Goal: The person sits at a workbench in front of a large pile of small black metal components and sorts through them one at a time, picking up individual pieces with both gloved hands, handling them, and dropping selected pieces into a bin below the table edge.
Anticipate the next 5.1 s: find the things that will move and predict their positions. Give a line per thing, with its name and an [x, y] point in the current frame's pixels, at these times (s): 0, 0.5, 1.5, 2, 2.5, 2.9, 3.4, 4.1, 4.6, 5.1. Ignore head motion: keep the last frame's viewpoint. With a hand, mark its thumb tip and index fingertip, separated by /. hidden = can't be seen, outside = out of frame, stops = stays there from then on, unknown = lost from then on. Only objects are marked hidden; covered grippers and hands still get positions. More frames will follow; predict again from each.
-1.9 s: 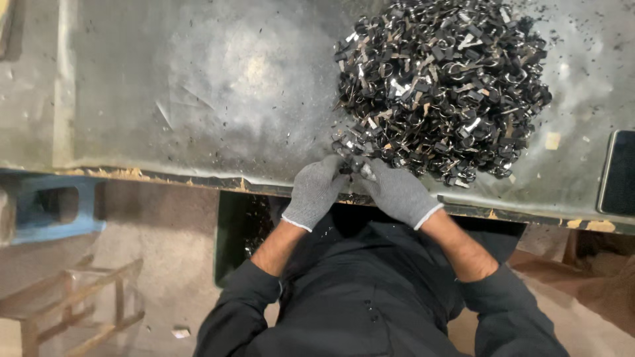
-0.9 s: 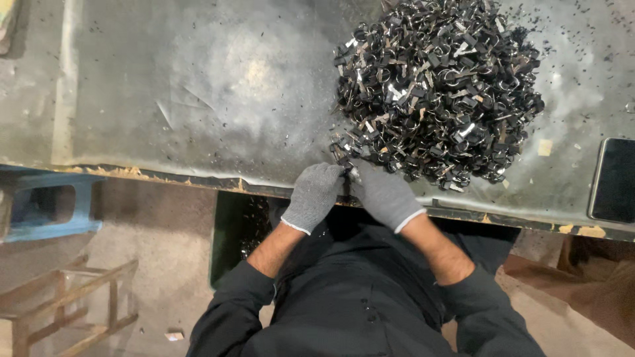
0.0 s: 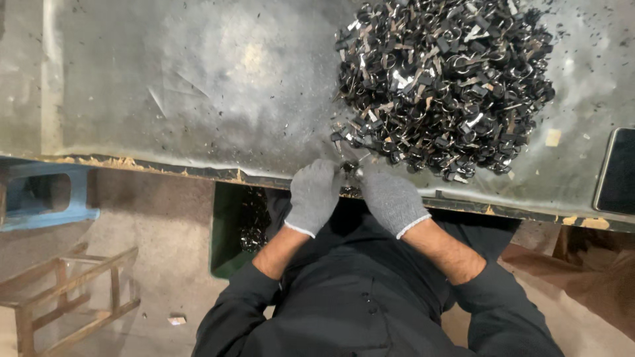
small metal trimming blade: [359, 173] [351, 169] [342, 190] [356, 183] [353, 166] [352, 165] [350, 163] [349, 174] [346, 175] [358, 176]
black-headed keys on a ring: hidden [344, 138] [345, 152] [350, 153] [345, 160] [346, 157] [350, 158] [349, 164] hidden hidden
black-headed keys on a ring: hidden hidden [305, 134] [305, 134] [305, 134] [305, 134] [305, 134] [305, 134] [313, 134] [349, 163]
left hand: [342, 176]/[338, 171] [338, 175]/[336, 174] [343, 165]/[340, 150] [342, 160]/[339, 139] [338, 170]/[338, 161] [337, 168]/[339, 160] [335, 174]/[344, 158] [342, 179]/[337, 179] [319, 143]/[307, 138] [343, 173]/[335, 164]
right hand: [365, 183]/[370, 168] [357, 172]/[363, 150] [347, 198]/[352, 173] [357, 192]/[363, 183] [348, 178]/[361, 162] [353, 169]/[361, 163] [357, 178]/[363, 172] [360, 179]/[365, 176] [344, 185]/[343, 148] [356, 184]/[355, 149]

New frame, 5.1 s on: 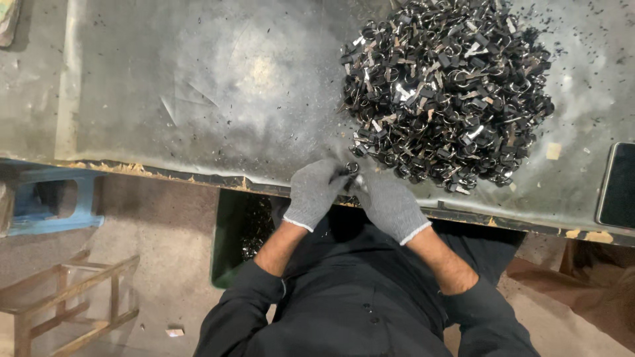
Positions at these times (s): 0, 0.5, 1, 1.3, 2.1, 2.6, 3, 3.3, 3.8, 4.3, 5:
small metal trimming blade: [359, 181] [351, 171] [351, 180] [356, 179] [353, 170] [356, 176] [351, 181] [352, 174] [345, 198] [358, 170] [352, 178]
left hand: [344, 179]/[336, 170] [340, 178]/[340, 173] [342, 183]/[342, 171] [343, 184]/[343, 173] [339, 181]/[345, 164] [343, 183]/[339, 183] [340, 187]/[334, 186] [340, 183]/[335, 184] [350, 172]/[359, 154] [341, 177]/[346, 166] [341, 174]/[354, 156]
right hand: [357, 190]/[356, 154] [363, 182]/[364, 172] [356, 184]/[360, 157] [362, 185]/[362, 157] [360, 189]/[357, 185] [364, 183]/[369, 172] [363, 185]/[364, 178] [356, 176]/[360, 155] [351, 208]/[358, 196] [356, 184]/[366, 175] [362, 182]/[366, 176]

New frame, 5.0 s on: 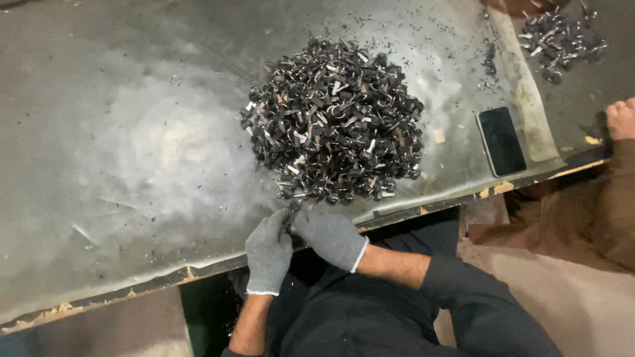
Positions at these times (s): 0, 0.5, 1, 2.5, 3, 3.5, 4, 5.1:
small metal trimming blade: [293, 227] [304, 222] [295, 219] [322, 226] [312, 217] [297, 216] stops
black-headed keys on a ring: hidden hidden hidden [310, 224] [301, 221] [294, 210] stops
left hand: [281, 227]/[286, 207] [289, 232]/[280, 232] [290, 231]/[283, 238] [306, 241]/[308, 228] [291, 234]/[291, 221] [287, 224]/[289, 216] [288, 226]/[289, 220] [290, 225]/[287, 215]
right hand: [303, 227]/[304, 219] [313, 229]/[309, 213] [301, 222]/[300, 206] [310, 238]/[310, 219] [308, 229]/[305, 212] [303, 228]/[305, 218] [310, 218]/[308, 211] [308, 225]/[312, 216]

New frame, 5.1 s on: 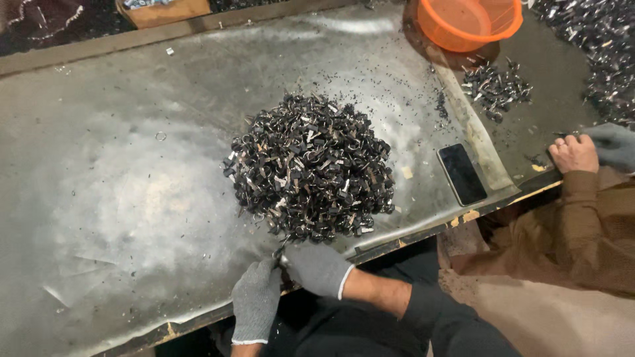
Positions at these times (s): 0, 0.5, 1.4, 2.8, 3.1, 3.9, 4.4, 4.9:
left hand: [275, 271]/[272, 262] [275, 272]/[273, 266] [271, 275]/[271, 255] [277, 276]/[270, 283] [277, 274]/[269, 282] [274, 277]/[267, 282] [277, 278]/[269, 282] [275, 276]/[269, 274]
right hand: [293, 269]/[296, 261] [291, 269]/[292, 259] [284, 272]/[286, 266] [290, 265]/[292, 250] [292, 267]/[290, 254] [288, 266]/[290, 253] [292, 276]/[283, 248] [292, 272]/[277, 234]

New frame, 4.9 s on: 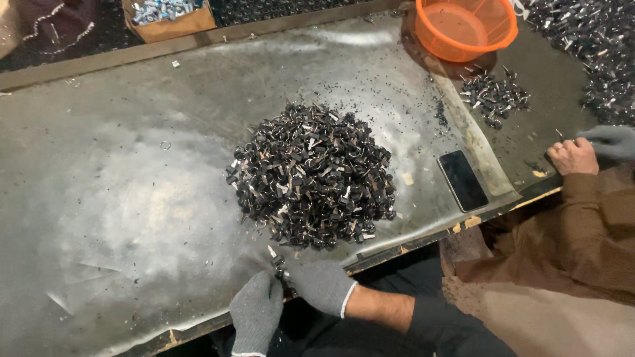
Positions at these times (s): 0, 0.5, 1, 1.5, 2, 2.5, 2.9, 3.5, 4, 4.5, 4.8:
small metal trimming blade: [287, 274] [287, 269] [285, 269] [282, 280] [283, 273] [283, 270] [288, 275] [295, 283] [294, 278] [284, 274] [282, 276]
black-headed keys on a ring: [278, 262] [277, 261] [278, 263] [275, 264] [276, 264] [276, 264] [275, 262] [281, 279] hidden hidden hidden
left hand: [277, 283]/[271, 282] [275, 284]/[268, 281] [275, 282]/[273, 274] [271, 288]/[271, 275] [274, 284]/[272, 276] [275, 283]/[274, 276] [277, 282]/[275, 278] [274, 290]/[276, 262] [280, 297]/[283, 277] [275, 282]/[272, 276] [274, 283]/[271, 281]
right hand: [295, 279]/[280, 241] [289, 283]/[285, 259] [290, 281]/[284, 254] [290, 287]/[290, 271] [294, 276]/[282, 250] [291, 279]/[277, 246] [350, 289]/[340, 267] [290, 287]/[285, 259] [298, 287]/[283, 272] [293, 285]/[295, 269] [293, 281]/[294, 272]

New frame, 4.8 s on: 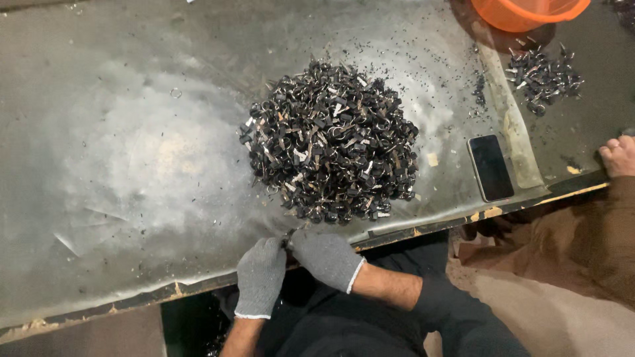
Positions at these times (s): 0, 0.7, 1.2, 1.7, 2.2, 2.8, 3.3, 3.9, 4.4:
small metal trimming blade: [291, 244] [297, 244] [294, 240] [288, 237] [294, 230] [288, 237] [289, 235] [287, 229] [283, 245]
left hand: [281, 250]/[278, 247] [281, 249]/[257, 225] [276, 250]/[275, 238] [276, 246]/[274, 239] [279, 244]/[275, 235] [277, 245]/[275, 238] [279, 245]/[270, 231] [276, 246]/[271, 247] [276, 253]/[271, 254]
right hand: [301, 251]/[303, 242] [299, 252]/[299, 239] [293, 250]/[301, 239] [300, 240]/[299, 232] [297, 241]/[297, 225] [302, 240]/[299, 231] [296, 242]/[300, 232] [287, 243]/[293, 232] [292, 246]/[298, 239]

